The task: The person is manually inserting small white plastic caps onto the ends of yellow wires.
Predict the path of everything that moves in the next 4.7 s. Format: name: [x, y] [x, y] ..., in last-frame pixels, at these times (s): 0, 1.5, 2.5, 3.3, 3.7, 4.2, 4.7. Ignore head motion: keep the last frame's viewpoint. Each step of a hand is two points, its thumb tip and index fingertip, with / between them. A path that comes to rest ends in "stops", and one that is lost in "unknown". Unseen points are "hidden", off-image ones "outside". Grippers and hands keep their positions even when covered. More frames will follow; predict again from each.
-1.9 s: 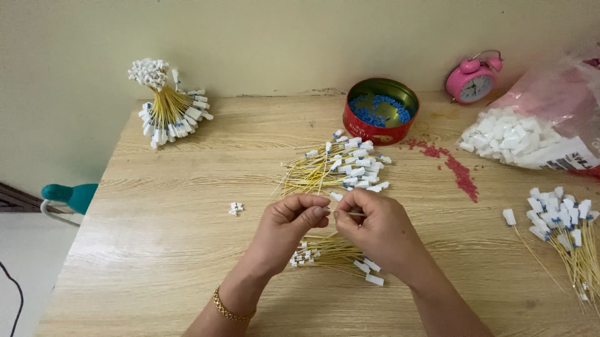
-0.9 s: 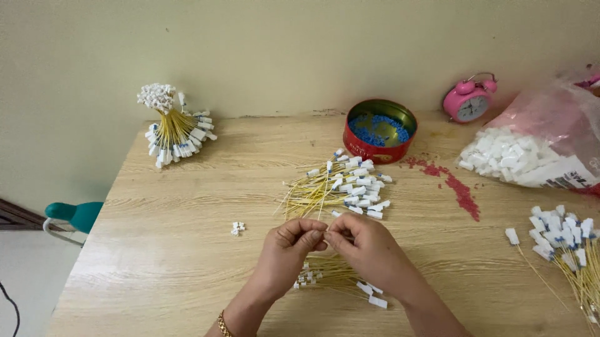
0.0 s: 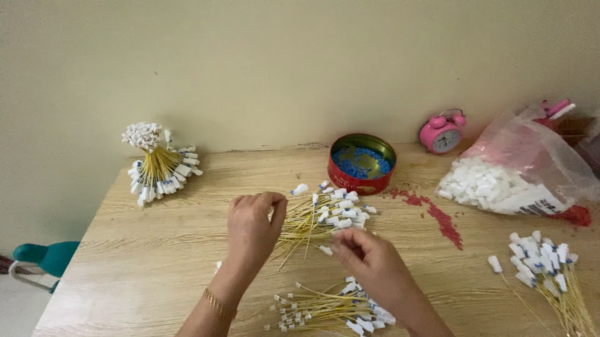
yellow wire with white connector: [283, 198] [316, 264] [308, 252] [308, 250] [306, 251] [311, 248] [312, 253]
left hand: [283, 201]/[282, 202] [294, 264]/[298, 265] [293, 251]/[299, 253] [289, 255]/[292, 256] [292, 253]/[296, 257] [290, 252]/[295, 254] [288, 254]/[295, 246]
right hand: [337, 248]/[336, 242] [301, 269]/[301, 263] [298, 258]/[300, 255] [303, 256]/[302, 254] [297, 260]/[300, 254] [305, 253]/[304, 252] [307, 255]/[304, 255]

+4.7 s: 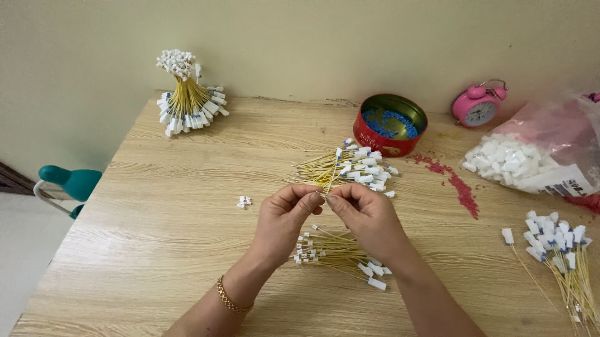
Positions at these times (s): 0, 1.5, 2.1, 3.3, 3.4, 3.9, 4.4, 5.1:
left hand: [316, 196]/[321, 190] [313, 199]/[317, 203] [248, 201]/[245, 197] [316, 198]/[319, 193] [314, 197]/[319, 192] [319, 200]/[324, 197] [322, 200]/[326, 200] [314, 196]/[321, 193]
right hand: [333, 199]/[328, 200] [332, 206]/[331, 204] [332, 204]/[331, 205] [338, 201]/[336, 205] stops

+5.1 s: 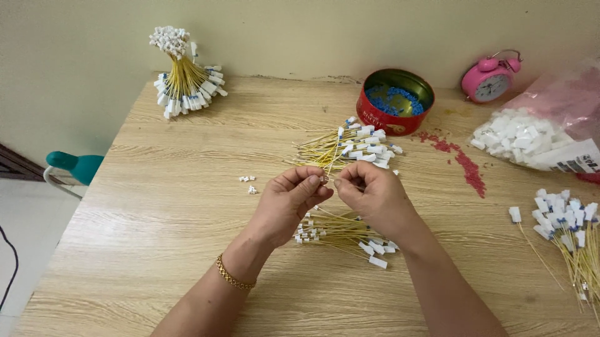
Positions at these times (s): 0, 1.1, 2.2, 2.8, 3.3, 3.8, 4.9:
yellow wire with white connector: [345, 182] [350, 189] [340, 206] stops
yellow wire with white connector: hidden hidden hidden [334, 145] [332, 159] [335, 175] [342, 184]
small white plastic cap: [323, 179] [329, 186] [317, 205] [317, 205] [317, 205] hidden hidden
left hand: [314, 177]/[321, 173] [321, 185]/[327, 179] [306, 218]/[305, 215] [303, 202]/[304, 193] [338, 162]/[334, 161] [318, 179]/[319, 185] [315, 179]/[319, 182]
right hand: [338, 183]/[338, 186] [335, 187]/[339, 190] [355, 144]/[350, 141] [347, 143]/[345, 128] [348, 160]/[346, 129] [357, 168]/[358, 153] [327, 185]/[329, 185]

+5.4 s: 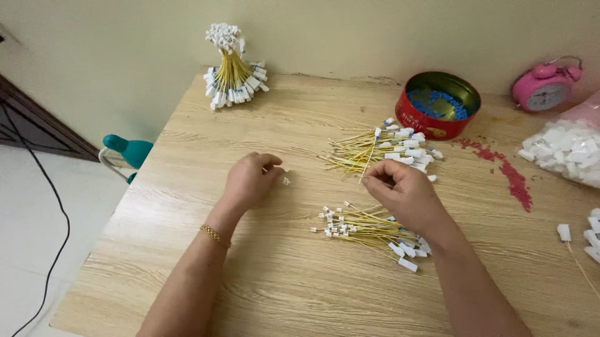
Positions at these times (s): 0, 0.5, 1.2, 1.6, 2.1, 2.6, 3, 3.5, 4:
yellow wire with white connector: [379, 180] [380, 182] [382, 181] [385, 183] [385, 188] [374, 208] [375, 211] hidden hidden
yellow wire with white connector: [369, 154] [369, 154] [369, 154] [369, 154] [369, 154] [369, 154] [369, 154] [368, 131] [384, 169]
small white plastic cap: hidden hidden [354, 174] [362, 179] [364, 184] [352, 199] [352, 201] hidden hidden
left hand: [281, 168]/[277, 162] [288, 172]/[283, 171] [346, 169]/[356, 167] [352, 178]/[359, 174] [356, 182]/[363, 179] [348, 194]/[352, 192] [339, 214]/[338, 208] [335, 168]/[336, 156] [372, 174]/[371, 172]
right hand: [366, 180]/[368, 184] [367, 179]/[368, 185] [371, 182]/[370, 188] [374, 182]/[376, 189] [372, 185]/[375, 190] [366, 182]/[369, 189] [384, 134]/[367, 128] [389, 127]/[387, 126] [410, 175]/[407, 169]

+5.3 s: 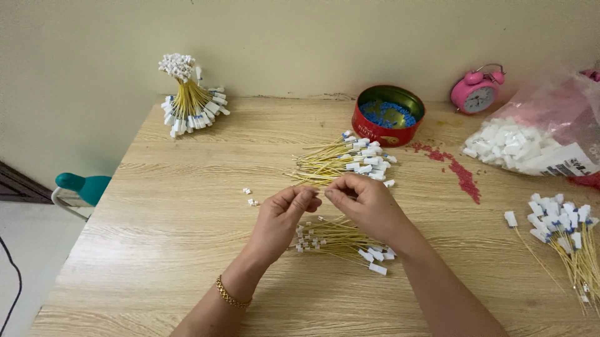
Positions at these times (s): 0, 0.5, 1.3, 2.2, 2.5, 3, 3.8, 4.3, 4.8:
yellow wire with white connector: [336, 191] [335, 193] [335, 193] [338, 199] [338, 200] [342, 202] stops
left hand: [308, 194]/[317, 192] [309, 194]/[316, 195] [309, 195]/[315, 195] [243, 191]/[243, 183] [244, 189]/[239, 188] [312, 199]/[318, 192] [312, 201]/[319, 197] stops
right hand: [328, 192]/[328, 197] [328, 194]/[330, 200] [328, 194]/[329, 200] [331, 201]/[333, 207] [331, 200]/[335, 208] stops

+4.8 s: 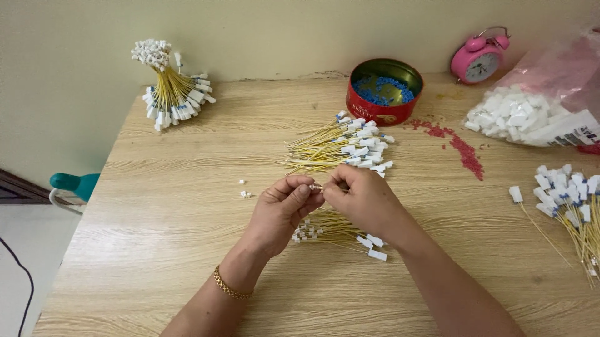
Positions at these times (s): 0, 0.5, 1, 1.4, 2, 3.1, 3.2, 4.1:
yellow wire with white connector: [337, 188] [337, 189] [337, 189] [334, 195] [338, 205] hidden hidden hidden
yellow wire with white connector: hidden hidden hidden hidden [317, 165] [331, 165] stops
left hand: [304, 187]/[311, 182] [305, 188]/[312, 182] [309, 191]/[316, 186] [308, 193]/[314, 188] [312, 204]/[314, 196] [314, 176]/[317, 183] [305, 174]/[308, 180] [304, 162]/[319, 169]
right hand: [326, 188]/[331, 193] [324, 191]/[332, 195] [325, 190]/[330, 193] [323, 196]/[331, 201] [338, 181]/[347, 170] [368, 156]/[368, 147] [377, 158]/[376, 147] [339, 166]/[343, 164]

